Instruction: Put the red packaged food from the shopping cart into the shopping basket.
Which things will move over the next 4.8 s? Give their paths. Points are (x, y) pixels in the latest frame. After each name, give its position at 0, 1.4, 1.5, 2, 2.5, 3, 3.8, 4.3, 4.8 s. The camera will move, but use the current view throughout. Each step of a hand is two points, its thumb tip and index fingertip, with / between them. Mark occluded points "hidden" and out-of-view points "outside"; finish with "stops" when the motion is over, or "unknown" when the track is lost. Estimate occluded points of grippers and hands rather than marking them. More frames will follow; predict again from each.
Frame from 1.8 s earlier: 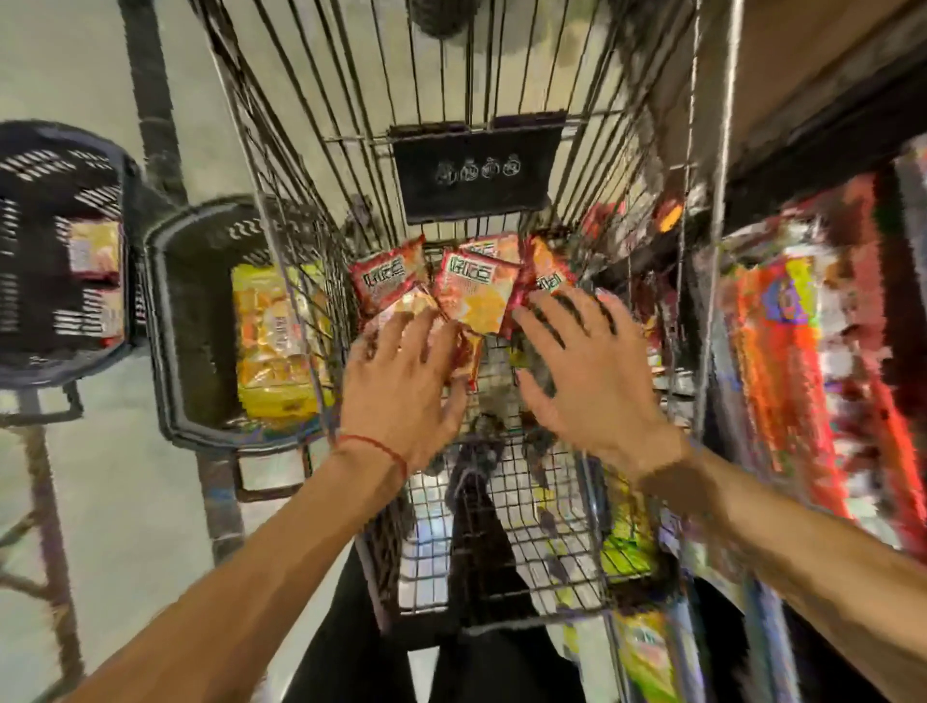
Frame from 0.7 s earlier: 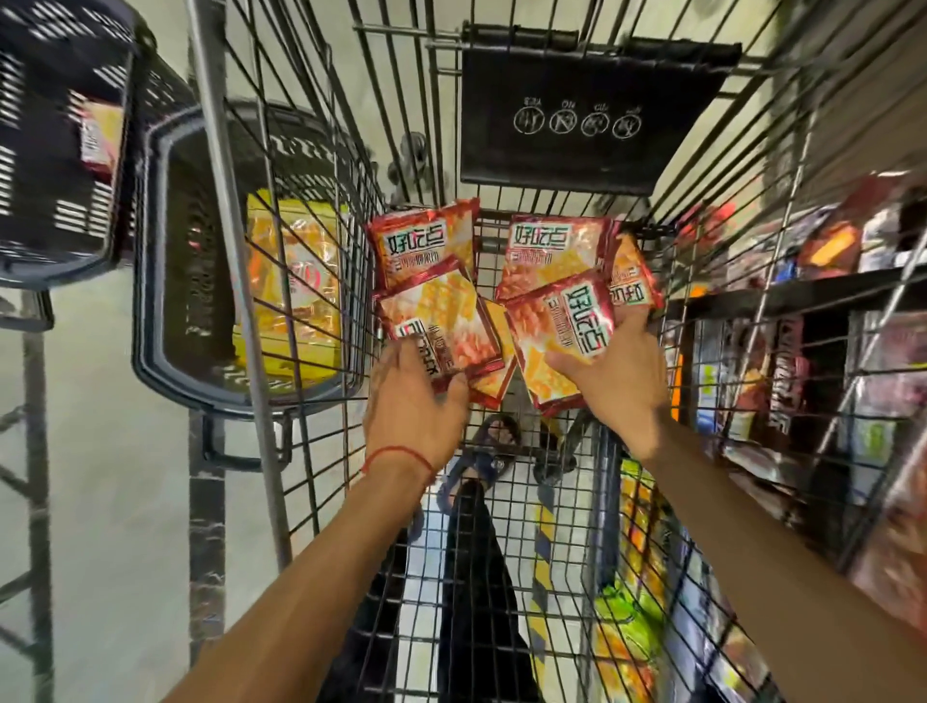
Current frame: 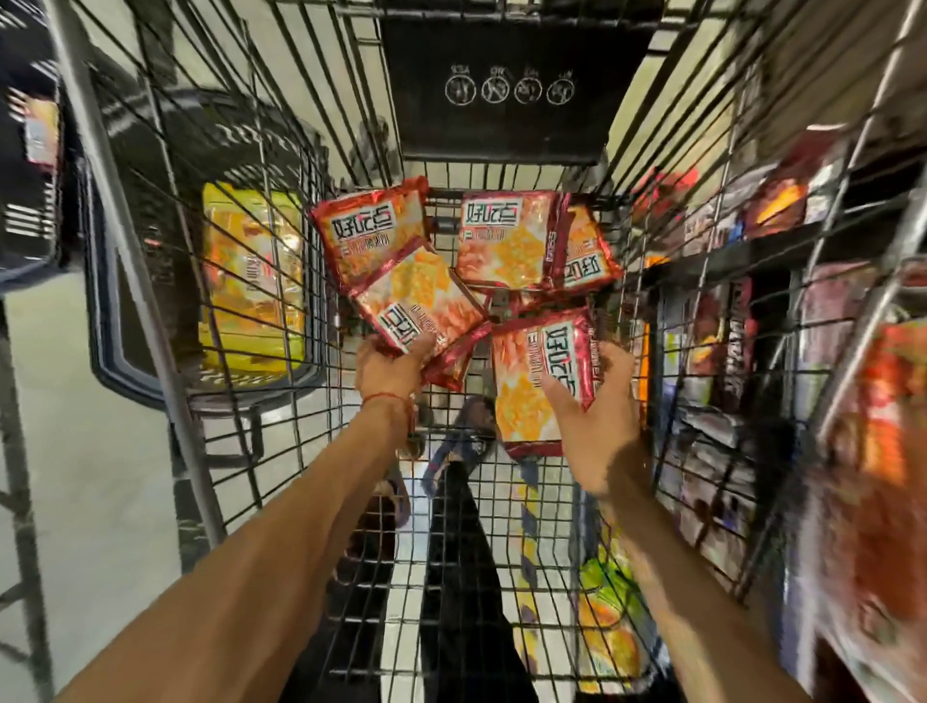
dark red biscuit packet: (417, 303) outside outside outside outside outside outside outside outside
dark red biscuit packet: (543, 380) outside outside outside outside outside outside outside (67, 150)
left hand: (428, 339)/(393, 342) outside outside outside outside outside outside outside outside
right hand: (552, 376)/(598, 346) outside outside outside outside outside outside outside/(3, 138) (58, 140)/(89, 143)

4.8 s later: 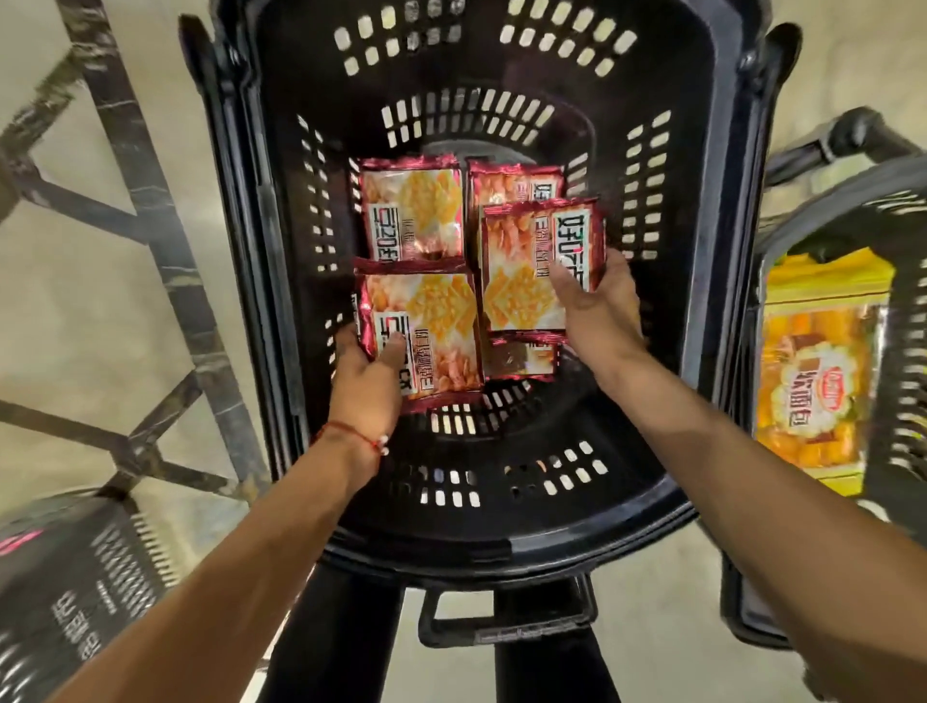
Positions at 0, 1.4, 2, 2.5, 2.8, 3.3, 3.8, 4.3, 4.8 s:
dark red biscuit packet: (420, 332) (424, 331) (421, 301) (429, 213) (417, 231) stops
dark red biscuit packet: (540, 270) (531, 288) (530, 223) (527, 235) stops
left hand: (395, 334)/(379, 318) (405, 337)/(388, 324) (400, 309)/(384, 296) (407, 212)/(381, 215) (421, 273)/(369, 218) unknown
right hand: (554, 262)/(572, 251) (550, 285)/(567, 264) (535, 264)/(580, 207) (526, 290)/(538, 237) (549, 302)/(563, 242) unknown

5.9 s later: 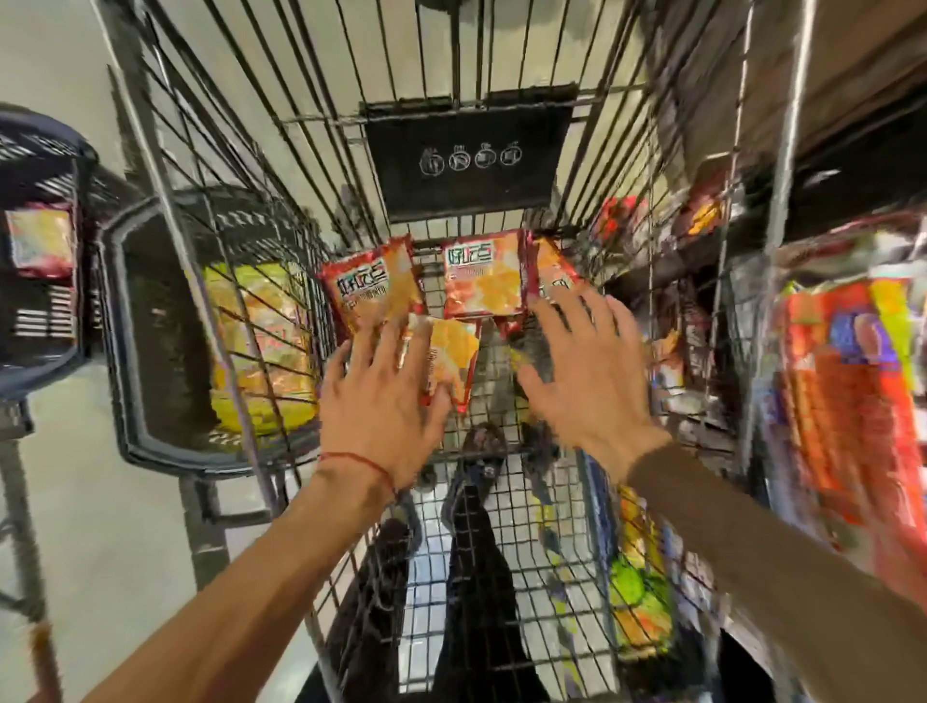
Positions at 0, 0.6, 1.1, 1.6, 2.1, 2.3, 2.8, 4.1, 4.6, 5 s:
red-orange biscuit packet: (446, 361) (446, 361) (442, 356) (451, 374) (433, 439) (387, 541) outside outside outside outside
dark red biscuit packet: (484, 274) (483, 275) (545, 322) (562, 358) (588, 442) (571, 524) outside outside outside (52, 242)
left hand: (446, 375)/(417, 319) (421, 366)/(397, 333) (445, 370)/(395, 349) (465, 395)/(434, 395) (467, 476)/(390, 444) (415, 608)/(323, 558) outside outside outside outside
right hand: (521, 353)/(541, 298) (484, 297)/(540, 253) (531, 324)/(583, 317) (569, 350)/(612, 345) (635, 450)/(671, 407) (609, 547)/(619, 500) outside outside outside (4, 253)/(37, 247)

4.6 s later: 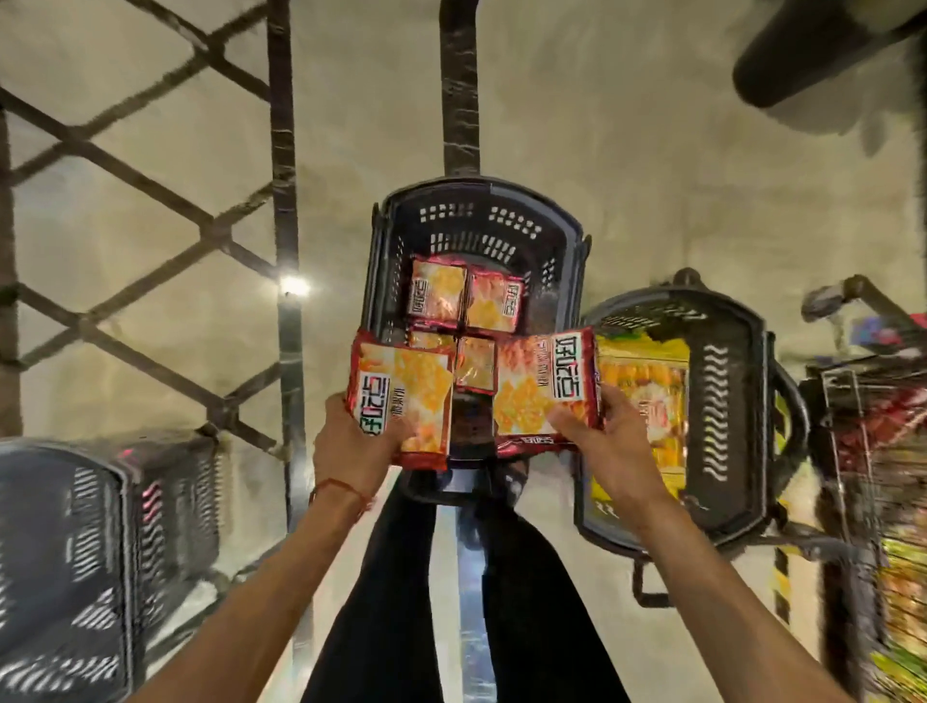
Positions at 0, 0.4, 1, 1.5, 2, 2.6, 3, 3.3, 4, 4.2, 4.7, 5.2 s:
red-orange biscuit packet: (403, 401) (420, 364) (430, 354) (439, 355) (430, 354) stops
dark red biscuit packet: (545, 388) (494, 309) (496, 295) (495, 303) stops
left hand: (420, 413)/(378, 400) (430, 375)/(397, 365) (441, 363)/(408, 358) (446, 358)/(405, 357) (441, 377)/(418, 358) (530, 427)/(505, 358) (619, 575)/(610, 461) outside/(818, 665) outside outside outside outside
right hand: (549, 411)/(562, 387) (492, 327)/(506, 320) (502, 325)/(519, 293) (482, 371)/(487, 339) (485, 374)/(490, 337) (588, 439)/(606, 368) (696, 619)/(762, 526) outside outside outside outside outside

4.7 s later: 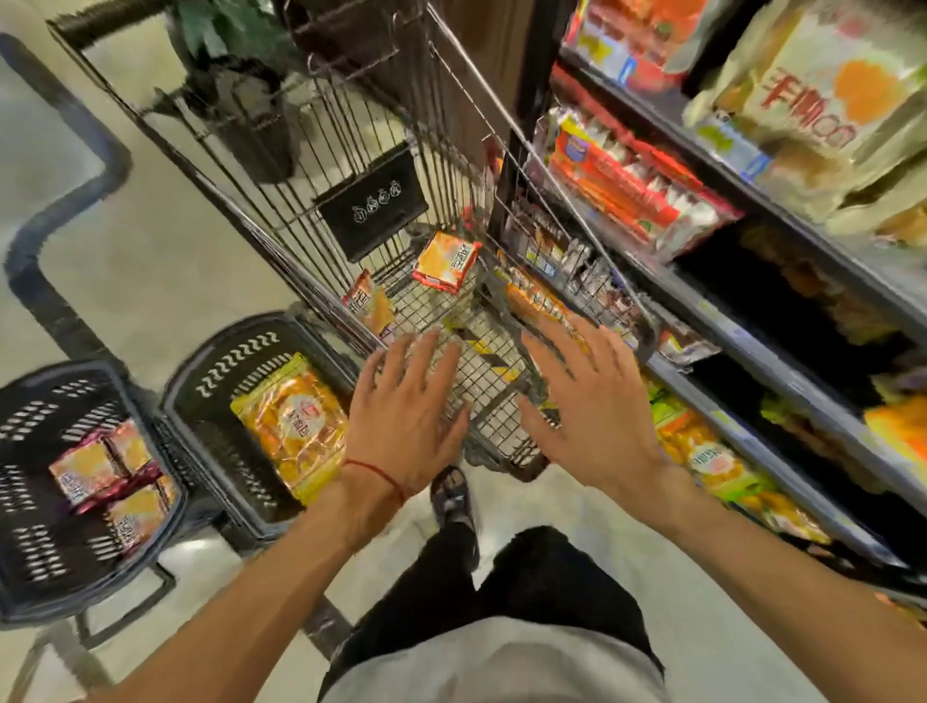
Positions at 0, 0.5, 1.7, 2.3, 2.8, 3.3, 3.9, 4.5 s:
red-orange biscuit packet: (366, 304) (366, 304) (366, 304) (373, 297) (424, 289) (463, 395) outside outside
red-orange biscuit packet: (446, 261) (446, 261) (446, 259) (443, 264) (488, 268) (536, 335) (376, 587) (79, 580)
left hand: (468, 402)/(446, 342) (460, 283)/(427, 253) (421, 288)/(394, 277) (381, 296)/(355, 288) (415, 283)/(404, 291) (438, 387)/(428, 393) outside outside
right hand: (521, 390)/(533, 331) (505, 272)/(501, 237) (454, 268)/(466, 251) (456, 257)/(449, 243) (504, 249)/(498, 238) (545, 315)/(542, 297) (376, 553)/(363, 535) (72, 547)/(83, 521)

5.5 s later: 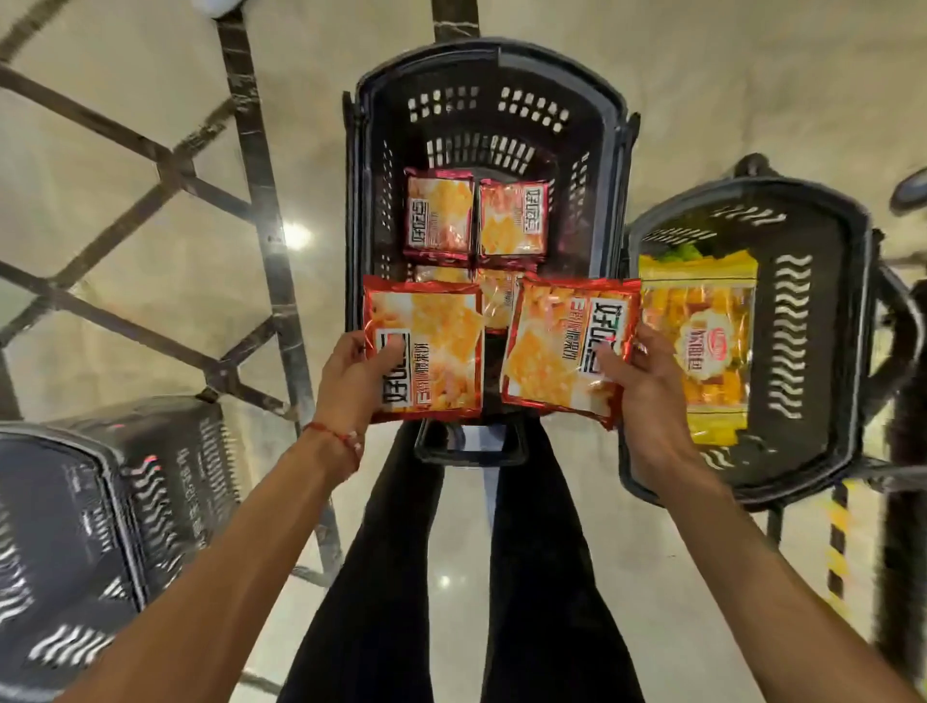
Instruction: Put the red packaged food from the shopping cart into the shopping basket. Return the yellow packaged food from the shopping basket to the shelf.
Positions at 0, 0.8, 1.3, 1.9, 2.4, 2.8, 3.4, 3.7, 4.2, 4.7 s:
red-orange biscuit packet: (423, 349) (434, 303) (435, 314) (437, 300) (433, 292) stops
red-orange biscuit packet: (569, 348) (519, 311) (517, 324) (501, 297) (518, 301) stops
left hand: (400, 343)/(395, 337) (424, 287)/(417, 291) (423, 308)/(412, 309) (434, 325)/(422, 300) (499, 326)/(492, 274) (652, 431)/(646, 322) outside/(878, 559) outside outside (703, 373)/(681, 335)
right hand: (596, 350)/(609, 324) (539, 311)/(553, 293) (533, 320)/(551, 307) (510, 313)/(532, 280) (578, 345)/(586, 289) (792, 443)/(824, 339) outside outside outside (760, 388)/(770, 365)

